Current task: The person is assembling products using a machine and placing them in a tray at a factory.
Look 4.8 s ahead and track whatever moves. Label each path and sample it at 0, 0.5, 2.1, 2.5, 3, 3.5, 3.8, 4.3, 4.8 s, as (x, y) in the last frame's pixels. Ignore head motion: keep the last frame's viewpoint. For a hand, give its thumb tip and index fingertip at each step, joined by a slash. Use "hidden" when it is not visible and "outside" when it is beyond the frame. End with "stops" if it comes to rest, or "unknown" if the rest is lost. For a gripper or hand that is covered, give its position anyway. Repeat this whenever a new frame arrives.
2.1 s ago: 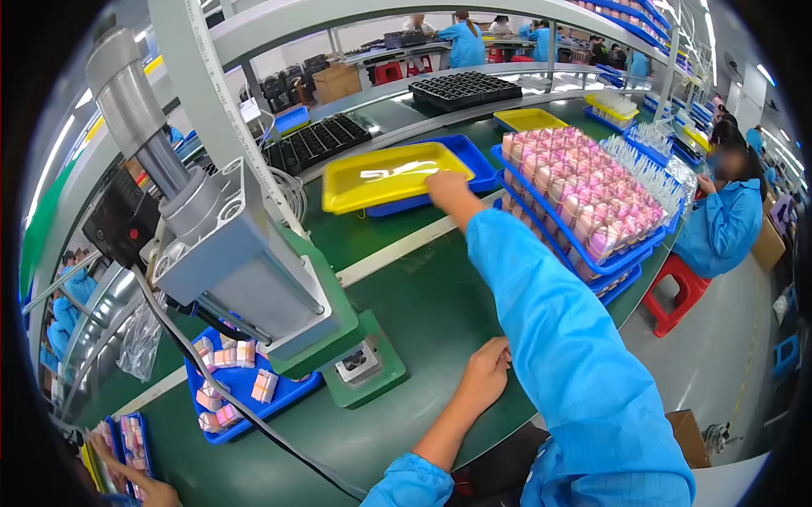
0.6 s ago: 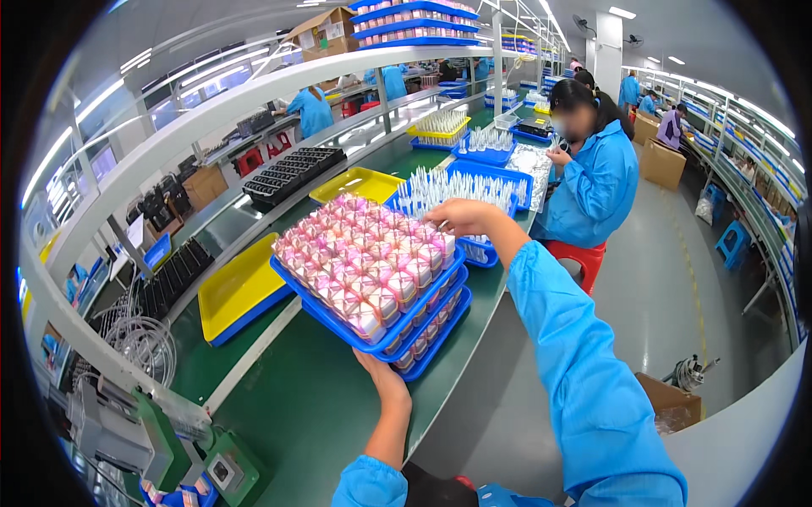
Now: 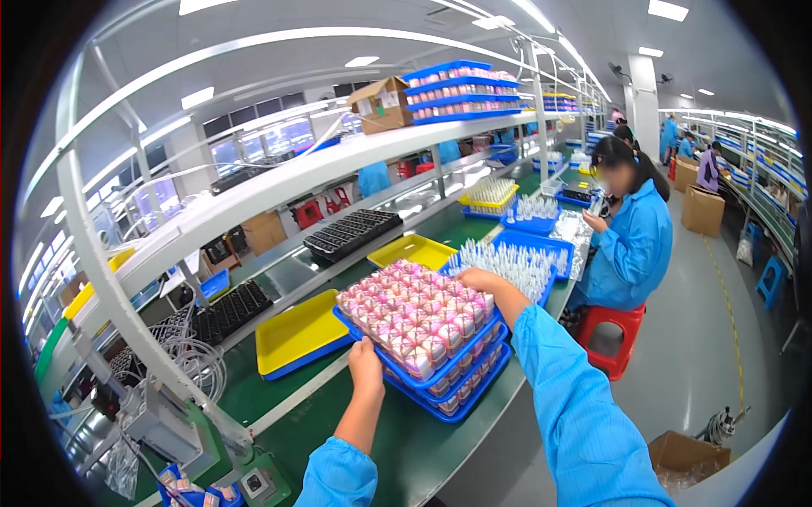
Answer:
blue tray packed with pink products: (416, 317) (374, 351) (355, 445) (357, 468) (323, 460) (302, 433) (307, 413) (280, 439) (280, 439)
left hand: (363, 335)/(373, 346) (284, 366)/(302, 385) outside/(332, 497) outside/(332, 501) outside/(305, 496) outside outside (234, 476)/(226, 465) (235, 477)/(228, 467)
right hand: (453, 284)/(451, 285) (432, 274)/(426, 281) (407, 448)/(415, 446) (422, 485)/(426, 479) (373, 475)/(378, 473) (341, 434)/(342, 439) (355, 406)/(357, 409) (348, 417)/(365, 424) (321, 434)/(305, 418)

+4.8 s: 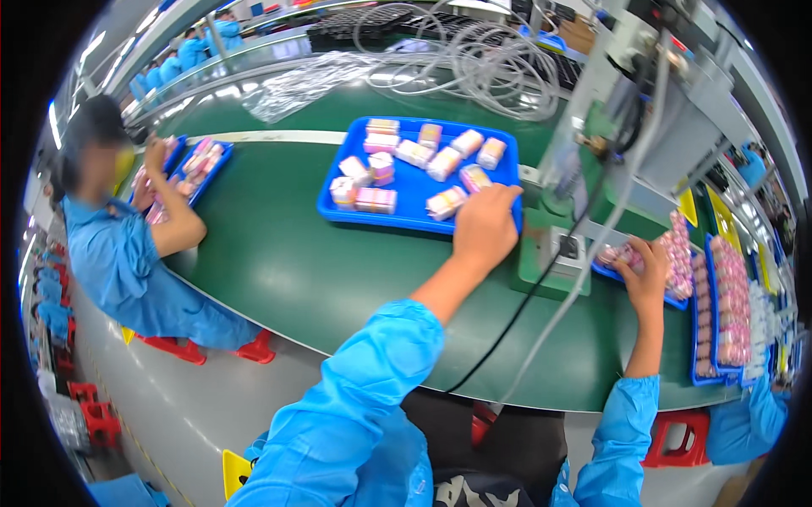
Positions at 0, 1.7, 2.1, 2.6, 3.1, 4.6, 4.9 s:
rubber-banded pink and white product: (627, 257) (558, 236) (562, 238) (561, 238) (560, 238) (560, 253) (556, 252)
left hand: (508, 208)/(516, 193) (555, 247)/(552, 224) (559, 250)/(555, 224) (556, 248)/(554, 224) (554, 251)/(555, 227) (557, 257)/(558, 234) (552, 253)/(554, 234)
right hand: (620, 266)/(632, 242) (567, 256)/(570, 235) stops

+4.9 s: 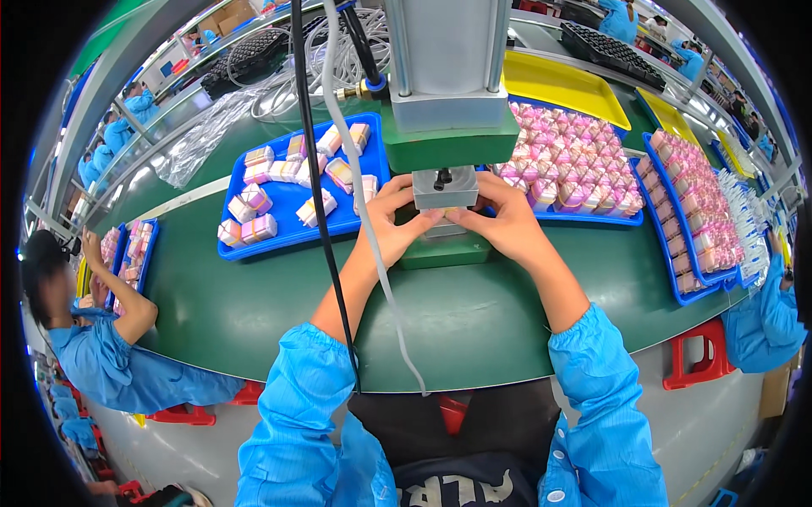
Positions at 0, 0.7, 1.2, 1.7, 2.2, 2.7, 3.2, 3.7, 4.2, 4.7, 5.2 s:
rubber-banded pink and white product: (443, 213) (446, 206) (446, 204) (447, 208) (444, 198) (446, 204) (435, 205) (432, 204) (396, 185) (376, 188) (441, 197)
left hand: (437, 215)/(436, 194) (442, 213)/(438, 187) (439, 215)/(438, 192) (440, 214)/(439, 192) (439, 212)/(438, 192) (434, 200)/(436, 196) (430, 198)/(436, 187) (436, 208)/(436, 186) (375, 182)/(400, 165) (368, 178)/(393, 171) (447, 189)/(440, 162)
right hand: (454, 215)/(451, 194) (453, 215)/(453, 191) (453, 216)/(451, 193) (454, 216)/(452, 193) (452, 215)/(452, 192) (453, 203)/(455, 197) (458, 198)/(452, 197) (459, 207)/(455, 195) (513, 186)/(515, 164) (501, 187)/(506, 163) (469, 198)/(474, 173)

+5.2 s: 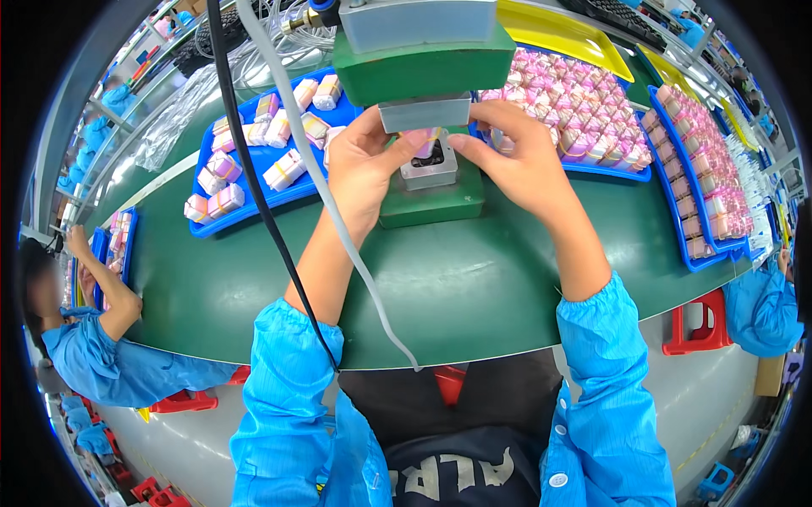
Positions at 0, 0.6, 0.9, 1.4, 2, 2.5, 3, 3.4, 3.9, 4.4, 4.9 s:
rubber-banded pink and white product: (420, 142) (427, 146) (420, 145) (423, 145) (423, 162) (425, 145) (393, 140) (318, 152) (242, 172) stops
rubber-banded pink and white product: hidden hidden hidden hidden hidden hidden (510, 135) (515, 138) (442, 144) (426, 144) (424, 143)
left hand: (428, 134)/(420, 105) (419, 151)/(410, 126) (412, 151)/(405, 123) (416, 162)/(408, 135) (415, 166)/(414, 140) (418, 164)/(412, 136) (386, 126)/(395, 115) (318, 111)/(245, 101) (415, 141)/(416, 123) (423, 136)/(416, 118) (414, 159)/(407, 135)
right hand: (456, 144)/(460, 116) (446, 144)/(442, 127) (443, 146)/(441, 124) (435, 161)/(438, 136) (435, 163)/(440, 143) (451, 160)/(447, 132) (517, 148)/(509, 117) (516, 147)/(518, 119) (441, 144)/(448, 106) (437, 150)/(435, 125) (440, 158)/(437, 131)

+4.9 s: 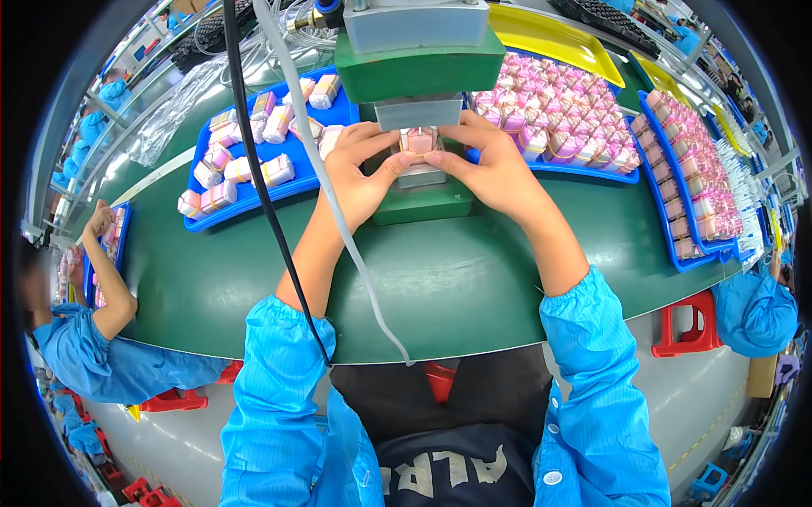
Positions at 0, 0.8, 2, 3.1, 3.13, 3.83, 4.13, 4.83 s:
right hand: (433, 158)/(431, 132) (432, 161)/(432, 139) (434, 163)/(442, 148) (436, 165)/(439, 146) (436, 165)/(439, 144) (435, 149)/(428, 140) stops

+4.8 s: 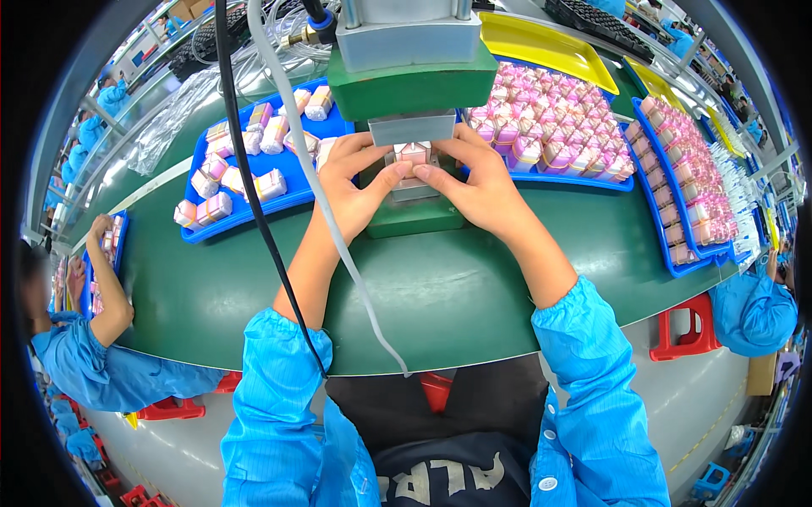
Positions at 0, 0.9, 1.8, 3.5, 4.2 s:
left hand: (406, 171)/(398, 146) (407, 172)/(406, 153) (408, 177)/(411, 159) (413, 165)/(402, 139) (412, 177)/(400, 148)

